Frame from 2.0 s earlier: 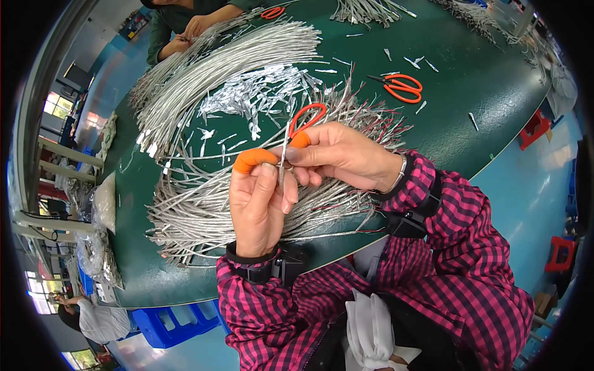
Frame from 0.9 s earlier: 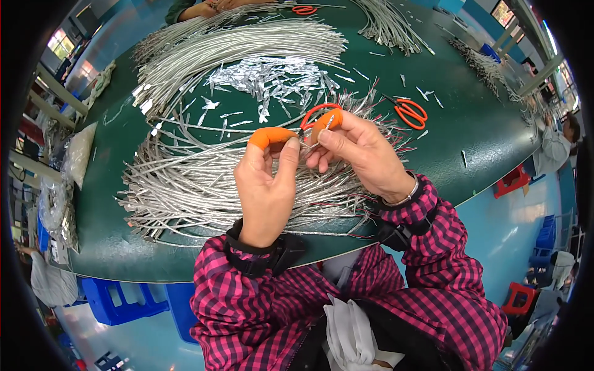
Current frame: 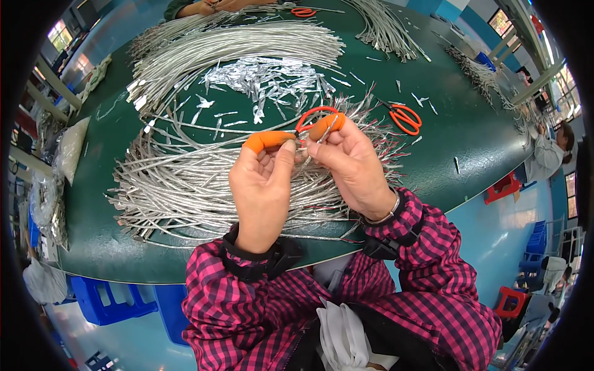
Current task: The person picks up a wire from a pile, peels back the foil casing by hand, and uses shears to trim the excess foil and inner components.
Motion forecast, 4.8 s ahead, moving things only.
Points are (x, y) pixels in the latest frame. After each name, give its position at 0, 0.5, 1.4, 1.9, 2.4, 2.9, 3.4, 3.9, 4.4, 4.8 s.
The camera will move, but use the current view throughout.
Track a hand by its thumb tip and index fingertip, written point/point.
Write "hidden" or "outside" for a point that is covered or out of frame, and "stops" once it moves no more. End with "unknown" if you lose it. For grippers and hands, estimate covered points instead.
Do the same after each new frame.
silver braided wire: (308, 153) (311, 156) (298, 149) (303, 145) (297, 152) (292, 151) (296, 148) (307, 159) (302, 155) (302, 152)
left hand: (293, 146)/(289, 136) (297, 158)/(286, 127) (268, 143)/(265, 117) (246, 136)/(258, 113) (297, 166)/(288, 136) (285, 159)/(281, 153) (282, 149)/(293, 136) (296, 154)/(311, 147) (293, 154)/(301, 148) (292, 151)/(298, 148)
right hand: (313, 144)/(312, 126) (306, 163)/(303, 137) (303, 155)/(297, 160) (305, 149)/(299, 152) (302, 159)/(299, 155) (306, 158)/(305, 141) (314, 145)/(319, 126) (315, 144)/(304, 144) stops

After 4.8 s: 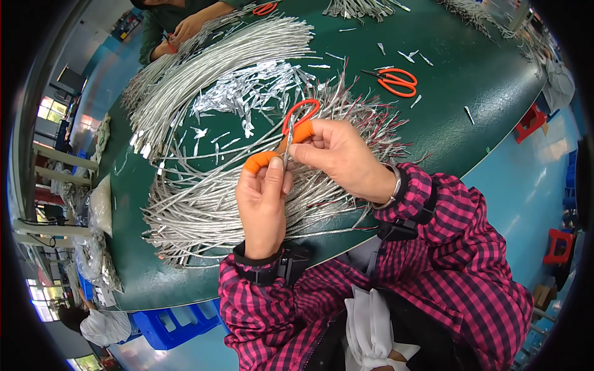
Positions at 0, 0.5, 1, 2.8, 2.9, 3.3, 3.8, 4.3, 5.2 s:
silver braided wire: (286, 158) (258, 160) (241, 163) (259, 164) (259, 164) (259, 169) (256, 160) (274, 161) (285, 161)
red-handled shears: (299, 119) (291, 135) (289, 104) (293, 159) (293, 159) (294, 160) (293, 146) (291, 144) (286, 140)
left hand: (276, 160)/(282, 154) (248, 160)/(258, 158) (231, 164)/(241, 157) (246, 167)/(255, 160) (247, 166)/(256, 159) (247, 169)/(260, 162) (250, 169)/(263, 161) (264, 167)/(269, 159) (275, 165)/(272, 161)
right hand: (291, 150)/(284, 150) (308, 135)/(305, 126) (306, 120)/(307, 110) (291, 165)/(272, 140) (291, 166)/(272, 140) (288, 171)/(267, 147) (294, 145)/(280, 121) (281, 160)/(274, 153) (297, 162)/(286, 149)

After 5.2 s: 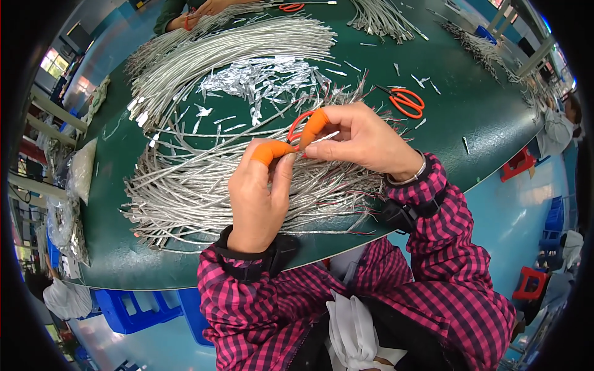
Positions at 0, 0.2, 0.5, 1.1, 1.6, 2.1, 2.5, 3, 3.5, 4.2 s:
silver braided wire: (299, 153) (293, 158) (244, 145) (278, 144) (282, 152) (278, 157) (278, 159) (270, 164) hidden hidden
left hand: (288, 155)/(285, 151) (284, 156)/(288, 155) (241, 144)/(254, 140) (268, 147)/(269, 144) (237, 149)/(233, 139) (269, 161)/(264, 149) (267, 164)/(263, 153) (262, 160)/(260, 143) (194, 124)/(195, 114) (229, 152)/(229, 144)
right hand: (312, 155)/(302, 142) (313, 163)/(302, 151) (319, 131)/(311, 124) (284, 155)/(280, 155) (288, 164)/(295, 161) (290, 166)/(297, 162) (290, 169)/(295, 167) (283, 179)/(292, 171) (354, 128)/(360, 118) (288, 40)/(284, 38)

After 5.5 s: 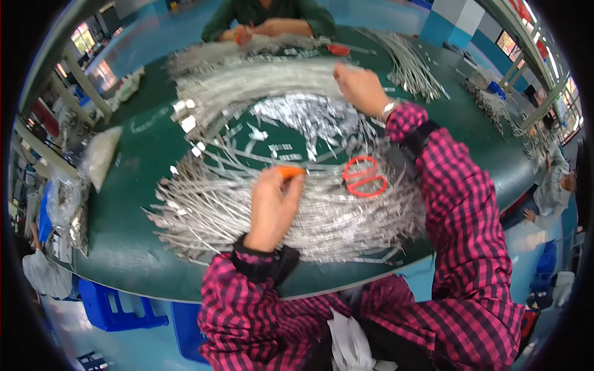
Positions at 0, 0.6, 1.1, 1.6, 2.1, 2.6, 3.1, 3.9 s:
silver braided wire: hidden (371, 138) (345, 164) (340, 171) (343, 175) (348, 167) (349, 166) (345, 171)
left hand: (302, 176)/(302, 171) (319, 158)/(317, 146) (336, 160)/(336, 148) (323, 157)/(329, 152) (327, 159)/(334, 156) (334, 159)/(338, 153) (340, 173)/(336, 163) (341, 175)/(338, 170)
right hand: (347, 83)/(345, 78) (361, 153)/(354, 162) (355, 175)/(354, 179) (350, 183)/(352, 184) (351, 184)/(354, 184) (355, 174)/(358, 173) (355, 177)/(366, 179) (350, 183)/(351, 184)

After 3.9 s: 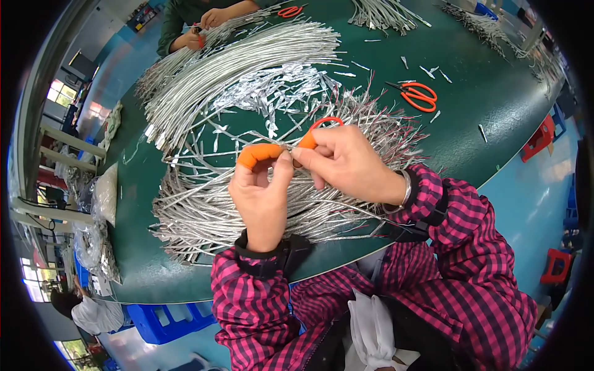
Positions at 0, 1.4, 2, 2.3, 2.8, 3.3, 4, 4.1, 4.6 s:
left hand: (286, 156)/(281, 151) (291, 159)/(283, 147) (288, 156)/(280, 145) (280, 152)/(279, 138) (279, 157)/(276, 147) (278, 152)/(280, 138) (275, 154)/(288, 147) (263, 150)/(275, 138) (282, 159)/(279, 148)
right hand: (298, 161)/(302, 161) (305, 155)/(315, 159) (301, 156)/(311, 162) (302, 154)/(314, 158) (302, 162)/(308, 158) (304, 153)/(307, 156) (306, 147)/(302, 156) (305, 150)/(303, 159) (304, 158)/(306, 157)

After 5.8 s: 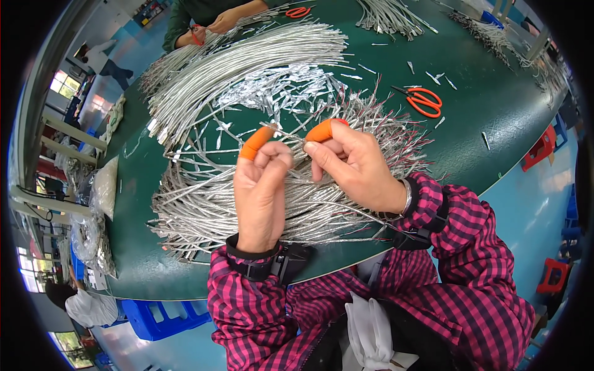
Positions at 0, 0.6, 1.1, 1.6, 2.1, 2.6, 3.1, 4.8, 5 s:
silver braided wire: (299, 139) (295, 151) (296, 150) (302, 134) (294, 153) (294, 156) (297, 133) (284, 161) (292, 161)
left hand: (286, 158)/(273, 126) (291, 160)/(266, 125) (291, 158)/(263, 123) (265, 158)/(238, 120) (280, 155)/(259, 121) (286, 161)/(259, 129) (266, 153)/(233, 124) (270, 159)/(248, 113) (281, 167)/(256, 119)
right hand: (311, 151)/(311, 150) (311, 157)/(313, 155) (310, 153)/(313, 152) (309, 146)/(309, 145) (307, 161)/(312, 154) (318, 168)/(320, 162) (309, 139)/(304, 139) (306, 157)/(299, 173) (304, 163)/(301, 176)

